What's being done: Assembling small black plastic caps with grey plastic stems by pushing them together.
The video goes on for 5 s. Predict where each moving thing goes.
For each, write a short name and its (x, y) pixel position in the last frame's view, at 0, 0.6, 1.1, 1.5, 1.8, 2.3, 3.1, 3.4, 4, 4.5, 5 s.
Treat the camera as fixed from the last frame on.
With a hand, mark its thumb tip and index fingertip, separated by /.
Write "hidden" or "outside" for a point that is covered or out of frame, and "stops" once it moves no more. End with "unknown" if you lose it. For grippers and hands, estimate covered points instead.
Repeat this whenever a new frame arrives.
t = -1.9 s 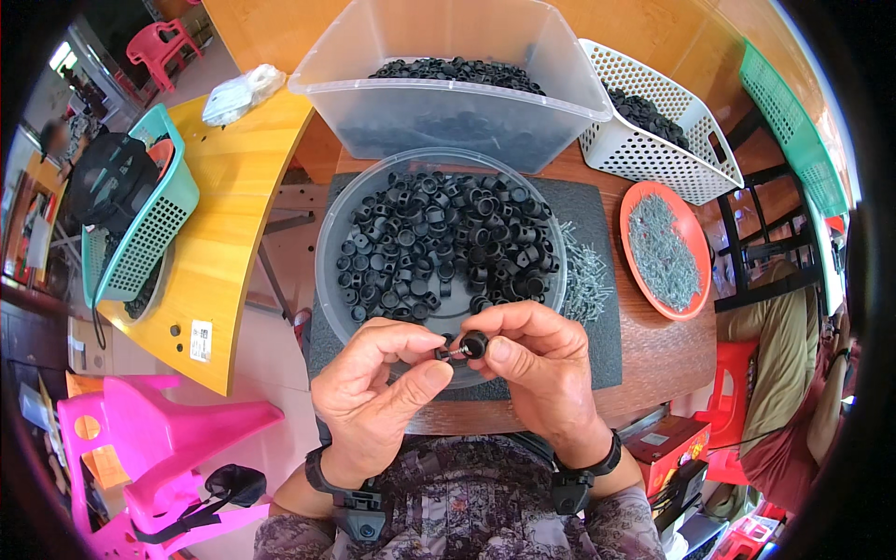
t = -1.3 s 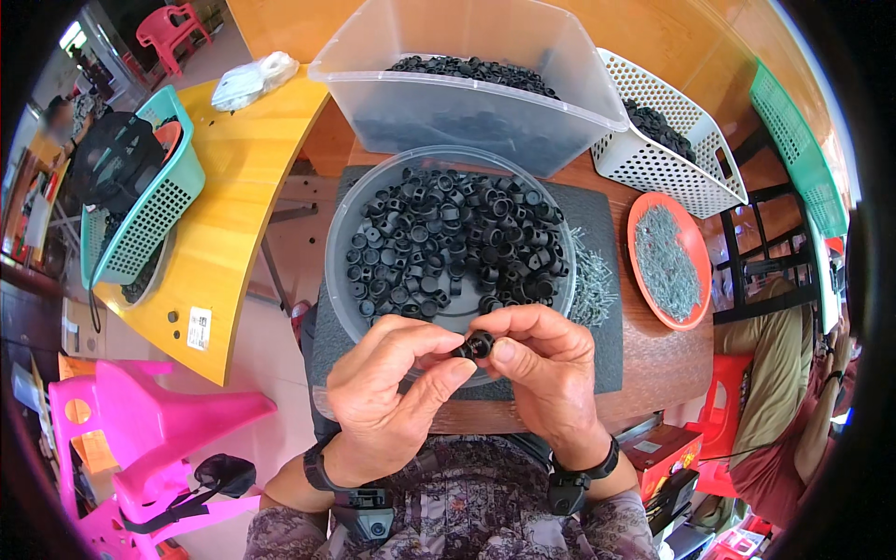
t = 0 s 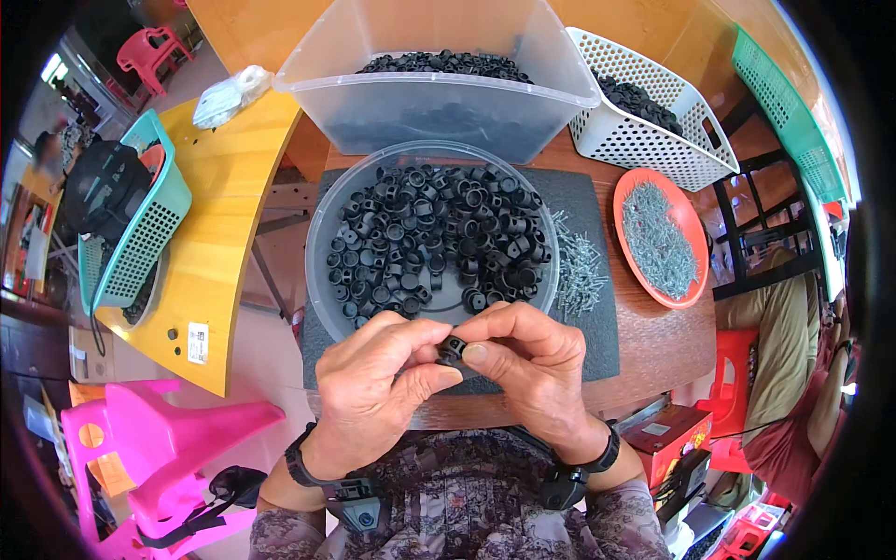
small black plastic cap: (448, 356) (456, 357) (461, 353) (457, 350) (476, 334) hidden hidden hidden hidden hidden hidden
black plastic socket cap: (455, 349) (461, 353) (465, 350) (460, 349) (481, 330) hidden hidden hidden hidden hidden hidden
small black plastic cap: hidden hidden hidden hidden hidden (439, 330) (458, 308) (450, 324) (444, 323) (453, 326) (444, 334)
left hand: (467, 376)/(443, 328) (467, 376)/(448, 345) (482, 377)/(448, 345) (475, 373)/(440, 349) (475, 361)/(463, 335) (436, 334)/(443, 306) (458, 321)/(455, 296) (450, 336)/(445, 314) (444, 334)/(439, 311) (445, 337)/(448, 309) (443, 343)/(437, 322)
right hand: (467, 352)/(460, 335) (472, 356)/(469, 343) (476, 349)/(474, 341) (473, 354)/(477, 346) (491, 336)/(496, 317) (678, 123)/(679, 114) (499, 320)/(504, 295) (466, 330)/(467, 310) (468, 326)/(472, 310) (465, 332)/(475, 324) (540, 332)/(555, 322)

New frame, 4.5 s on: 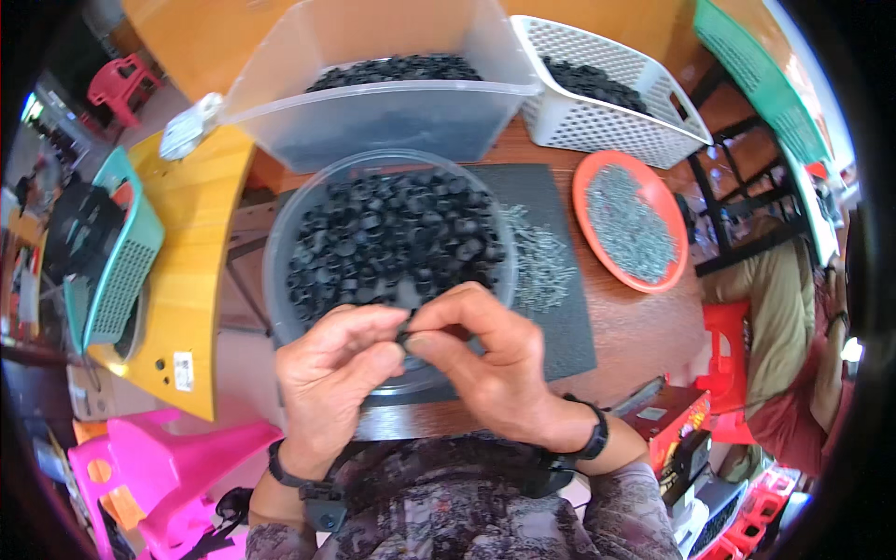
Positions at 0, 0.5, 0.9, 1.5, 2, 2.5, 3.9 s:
small black plastic cap: (403, 337) (395, 347) (396, 344) (402, 351) (411, 359) (408, 361) (362, 344)
grey stem: hidden hidden hidden hidden (427, 359) (417, 364) (376, 343)
left hand: (396, 350)/(396, 322) (392, 356)/(388, 335) (397, 352)/(385, 332) (400, 358)/(389, 334) (402, 370)/(404, 339) (407, 372)/(401, 341) (362, 357)/(353, 331)
right hand: (417, 342)/(424, 334) (500, 334)/(514, 323) (531, 314)/(536, 306) (527, 340)/(515, 323) (446, 366)/(455, 351) (429, 368)/(436, 356) (425, 330)/(419, 319)

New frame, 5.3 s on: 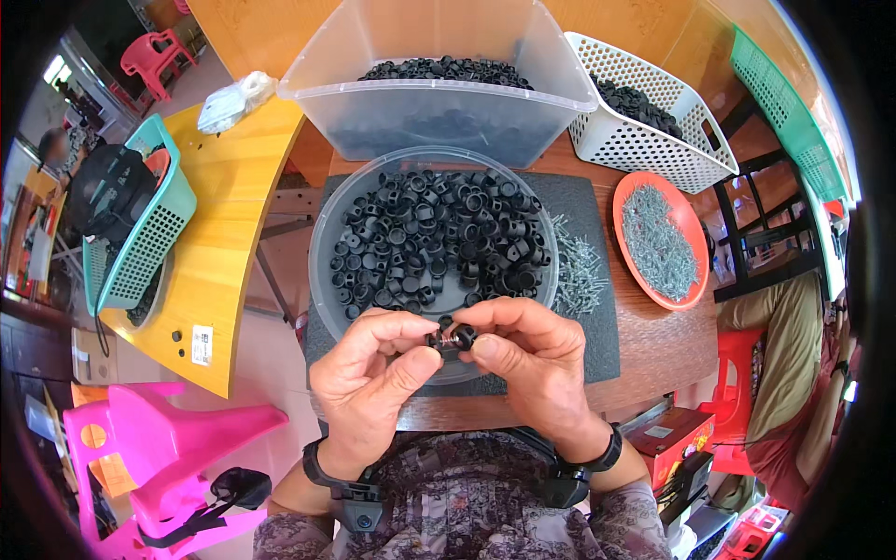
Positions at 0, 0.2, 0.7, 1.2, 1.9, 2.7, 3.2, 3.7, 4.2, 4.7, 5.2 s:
small black plastic cap: (435, 340) (442, 344) (448, 342) (451, 343) (458, 351) (467, 351) (473, 349) (484, 349) (477, 351) (471, 363) (670, 179)
black plastic socket cap: (463, 336) (467, 337) (464, 333) (461, 337) (463, 345) (473, 346) (477, 345) (488, 347) (481, 347) (476, 360) (671, 176)
left hand: (433, 355)/(423, 321) (444, 354)/(431, 325) (451, 352)/(436, 328) (465, 360)/(443, 331) (469, 367)/(456, 327) (477, 365)/(469, 337) (479, 364)/(467, 336) (488, 366)/(473, 338) (498, 370)/(463, 341) (486, 380)/(455, 353) (417, 331)/(414, 311)
right hand: (477, 346)/(467, 316) (480, 341)/(467, 312) (479, 339)/(468, 308) (472, 341)/(464, 315) (476, 351)/(470, 334) (481, 346)/(477, 335) (487, 344)/(484, 333) (499, 344)/(494, 336) (489, 345)/(487, 337) (484, 370)/(476, 348) (680, 174)/(671, 176)

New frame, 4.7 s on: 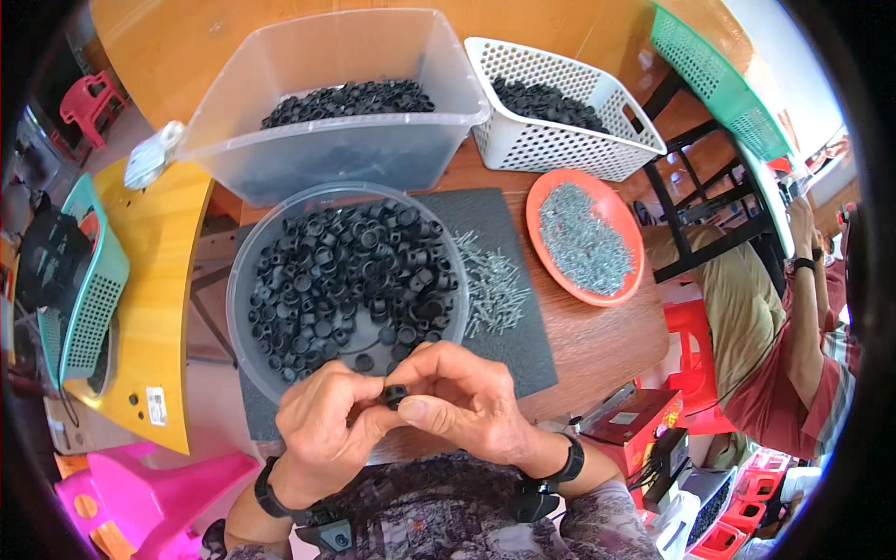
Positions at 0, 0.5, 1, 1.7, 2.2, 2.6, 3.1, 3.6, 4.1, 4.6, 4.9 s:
small black plastic cap: (393, 398) (588, 175) hidden hidden hidden hidden hidden hidden hidden hidden hidden
black plastic socket cap: (398, 395) (589, 172) hidden hidden hidden hidden hidden hidden hidden hidden hidden
small black plastic cap: hidden hidden hidden hidden hidden hidden (356, 384) (365, 403) (381, 397) (378, 391) (376, 390)
left hand: (413, 411)/(375, 391) (340, 372)/(333, 353) (400, 389)/(403, 365) (384, 372)/(394, 357) (388, 363)/(401, 350) (374, 372)/(376, 368) (356, 393)/(356, 366) (364, 420)/(354, 378) (379, 414)/(370, 382) (378, 398)/(373, 366) (379, 399)/(372, 371)
right hand: (406, 404)/(396, 383) (598, 169)/(590, 171) (589, 110)/(590, 105) (590, 186)/(592, 173) (589, 219)/(587, 204) (551, 345)/(553, 330) outside (412, 517)/(405, 502) (403, 400)/(401, 385) (391, 398)/(393, 380) (452, 373)/(450, 355)

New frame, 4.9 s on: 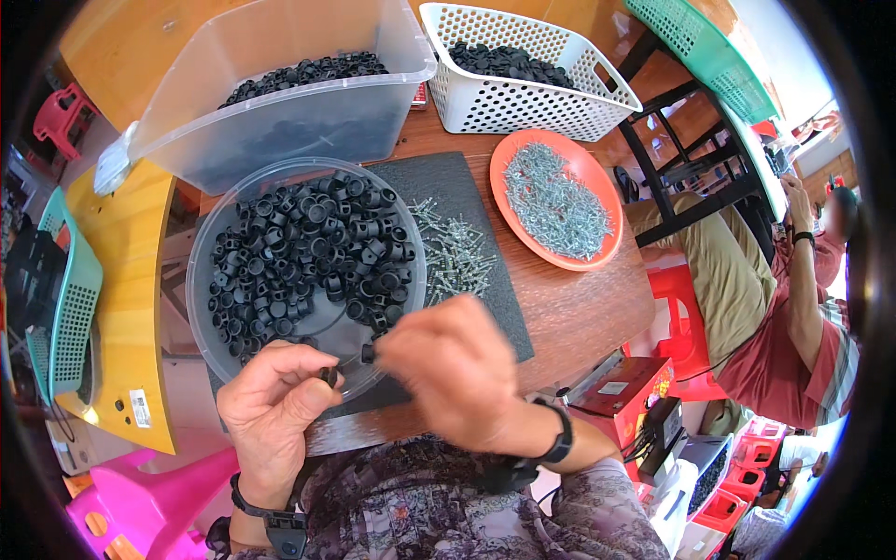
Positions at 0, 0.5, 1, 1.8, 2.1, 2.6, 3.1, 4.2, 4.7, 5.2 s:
grey stem: hidden hidden hidden (473, 319) (469, 324) (471, 324) (385, 377) (349, 387) (332, 370) (339, 362)
black plastic socket cap: hidden hidden hidden hidden hidden hidden hidden hidden (397, 280) (358, 330)
left hand: (329, 387)/(324, 357) (330, 383)/(321, 358) (335, 383)/(323, 358) (328, 384)/(320, 358) (331, 384)/(322, 362) (329, 386)/(320, 360) (330, 393)/(330, 362) (345, 398)/(329, 374) (321, 385)/(308, 357) (328, 378)/(318, 347)
right hand: (410, 354)/(403, 335) (510, 309)/(493, 289) (498, 308)/(491, 291) (500, 328)/(488, 316) (491, 327)/(483, 317) (499, 326)/(490, 320) (413, 373)/(407, 363) (366, 399)/(365, 379) (416, 290)/(408, 266) (375, 345)/(371, 323)

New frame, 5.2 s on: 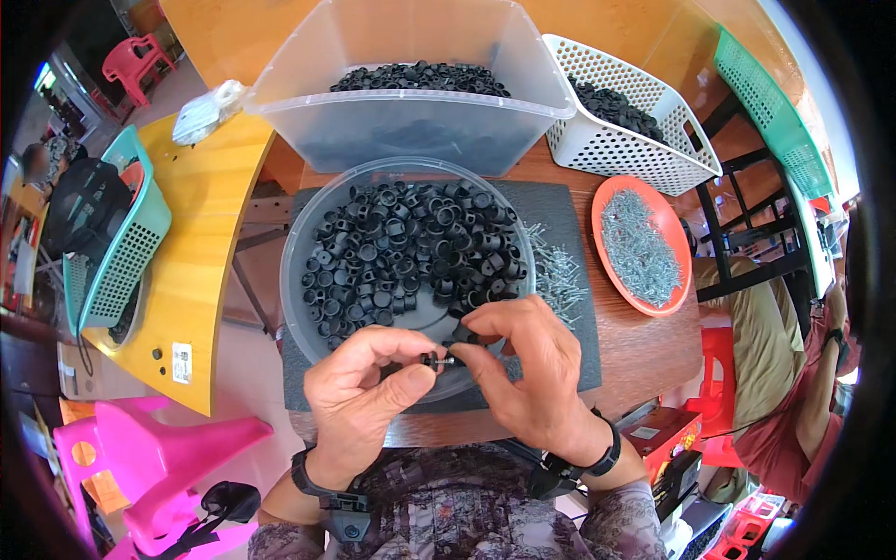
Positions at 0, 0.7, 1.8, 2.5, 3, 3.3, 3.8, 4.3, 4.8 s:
small black plastic cap: (430, 361) (415, 362) (433, 367) (436, 370) (442, 376) (443, 379) (450, 378) (460, 386) (659, 166)
black plastic socket cap: (463, 333) (437, 360) (450, 360) (443, 364) (447, 372) (448, 375) (455, 375) (464, 383) (660, 163)
left hand: (433, 374)/(424, 343) (408, 372)/(405, 341) (440, 380)/(423, 354) (449, 387)/(424, 350) (456, 398)/(440, 352) (455, 397)/(439, 362) (469, 394)/(441, 363) (481, 412)/(451, 372) (447, 375)/(455, 340)
right hand: (473, 350)/(483, 329) (444, 374)/(447, 342) (464, 371)/(450, 336) (456, 373)/(444, 345) (458, 376)/(457, 363) (457, 378)/(457, 366) (459, 380)/(463, 367) (474, 388)/(470, 380) (672, 167)/(666, 159)

